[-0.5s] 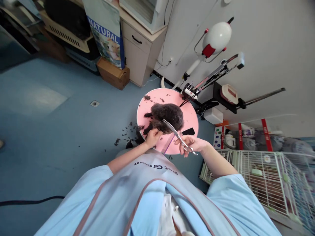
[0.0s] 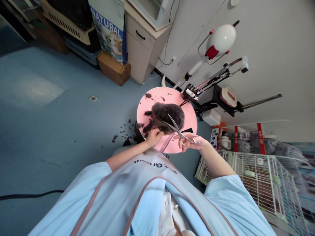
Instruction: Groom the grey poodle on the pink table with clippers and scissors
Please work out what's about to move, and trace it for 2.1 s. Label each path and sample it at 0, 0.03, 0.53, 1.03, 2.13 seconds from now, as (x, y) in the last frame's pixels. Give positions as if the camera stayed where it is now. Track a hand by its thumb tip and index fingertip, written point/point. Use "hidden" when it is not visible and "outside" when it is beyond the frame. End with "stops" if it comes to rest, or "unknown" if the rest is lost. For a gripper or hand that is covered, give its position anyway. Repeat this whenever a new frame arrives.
silver grooming scissors: (179, 132) (178, 132) (172, 143) hidden (181, 139)
purple metal grooming comb: (166, 143) (166, 143) (166, 143) hidden (161, 151)
left hand: (164, 132)/(160, 137) (164, 132)/(160, 137) (161, 131)/(158, 135) (169, 123)/(163, 128) (171, 124)/(168, 128)
right hand: (190, 144)/(176, 140) (190, 145)/(176, 140) (166, 150)/(169, 152) unknown

